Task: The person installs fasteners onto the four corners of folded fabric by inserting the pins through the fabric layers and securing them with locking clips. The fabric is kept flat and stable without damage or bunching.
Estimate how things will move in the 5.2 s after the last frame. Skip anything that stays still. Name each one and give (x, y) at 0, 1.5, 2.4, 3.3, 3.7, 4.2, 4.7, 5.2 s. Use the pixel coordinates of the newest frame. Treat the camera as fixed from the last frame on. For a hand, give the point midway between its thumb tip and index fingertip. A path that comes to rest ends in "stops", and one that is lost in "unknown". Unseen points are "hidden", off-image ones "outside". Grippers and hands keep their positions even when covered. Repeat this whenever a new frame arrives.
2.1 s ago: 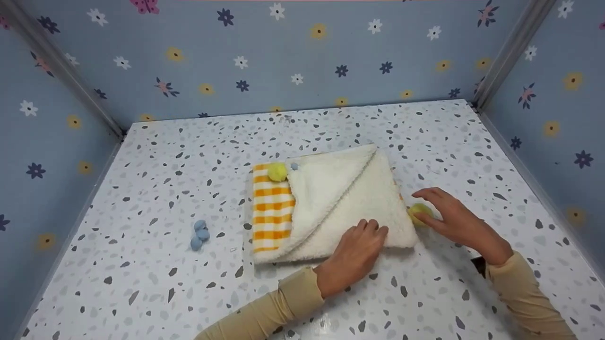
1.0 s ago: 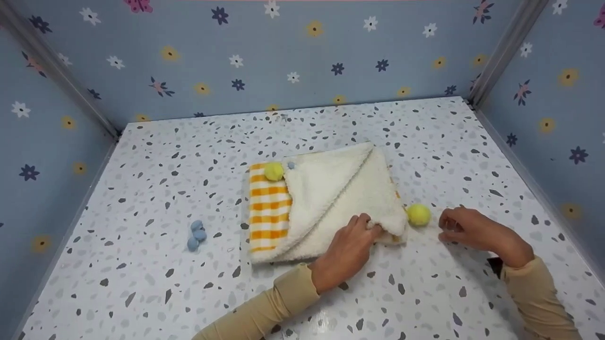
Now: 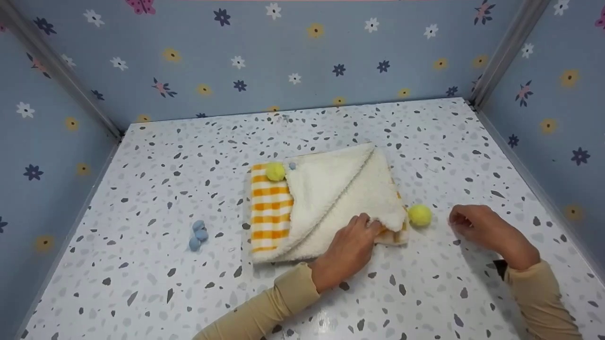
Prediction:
blue round-headed fastener pin: (459, 225) (431, 210) hidden hidden hidden hidden hidden hidden
left hand: (365, 227) (365, 209) (362, 206) (359, 198) stops
right hand: (446, 221) (421, 210) (404, 201) (391, 198) (383, 200) (374, 204) (373, 205) (369, 207)

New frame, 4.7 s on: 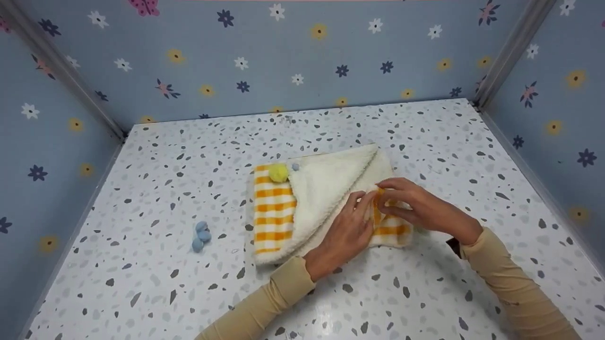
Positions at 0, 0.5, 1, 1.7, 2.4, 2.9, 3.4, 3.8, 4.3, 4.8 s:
left hand: (368, 200) (365, 198) (369, 203) (357, 204) (331, 203) (306, 201) (281, 195) (263, 198) (231, 205) (219, 216)

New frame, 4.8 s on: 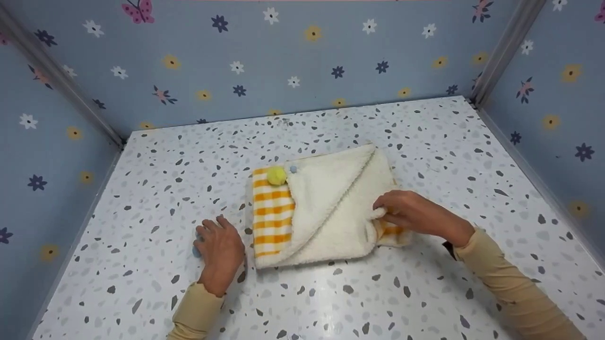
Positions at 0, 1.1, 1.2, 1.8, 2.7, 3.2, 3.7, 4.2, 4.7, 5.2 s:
blue locking clip: hidden hidden hidden (220, 207) (247, 197) (272, 193) (291, 193) (309, 194) (326, 195) (341, 198)
left hand: (218, 221) (222, 233) (222, 232) (226, 209) (250, 197) (276, 191) (295, 191) (312, 191) (328, 194) (341, 196)

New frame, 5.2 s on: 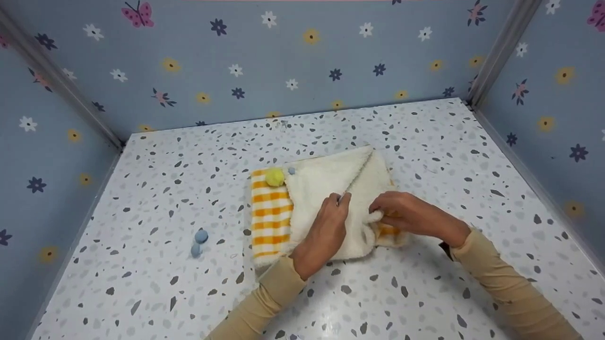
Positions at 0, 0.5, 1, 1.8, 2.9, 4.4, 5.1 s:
left hand: (339, 197) (348, 201) (354, 201) (361, 203) (357, 206) (342, 192) (326, 181)
right hand: (367, 216) (367, 215) (367, 216) (367, 213) (377, 201) (359, 191) (344, 176)

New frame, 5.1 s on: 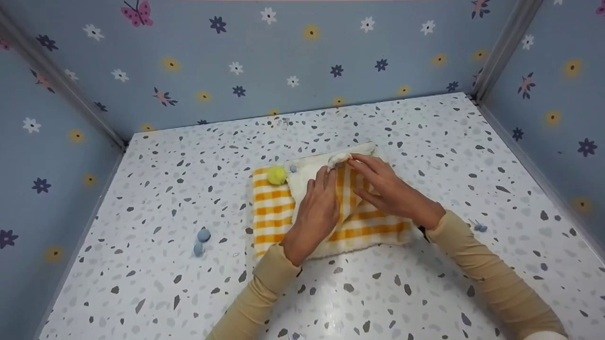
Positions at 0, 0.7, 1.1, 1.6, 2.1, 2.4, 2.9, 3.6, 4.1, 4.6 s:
left hand: (328, 179) (315, 174) (311, 182) (307, 187) (310, 187) (315, 184) (335, 185) (356, 196) (373, 208) (385, 225)
right hand: (346, 173) (325, 160) (309, 162) (301, 165) (302, 166) (309, 166) (325, 168) (349, 180) (365, 187) (380, 191)

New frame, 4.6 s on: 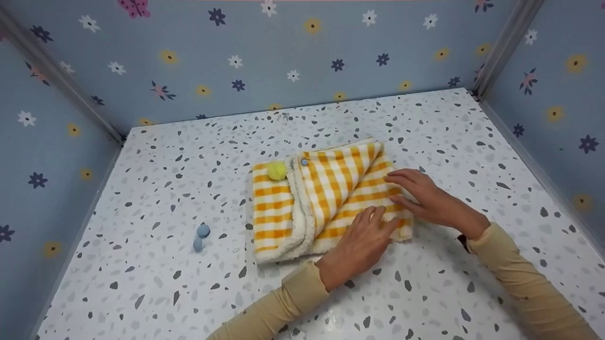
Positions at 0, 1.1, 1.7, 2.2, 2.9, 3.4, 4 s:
left hand: (386, 222) (382, 236) (379, 210) (370, 203) stops
right hand: (381, 187) (407, 196) (424, 199) (435, 218) (448, 227) (462, 202) (467, 223)

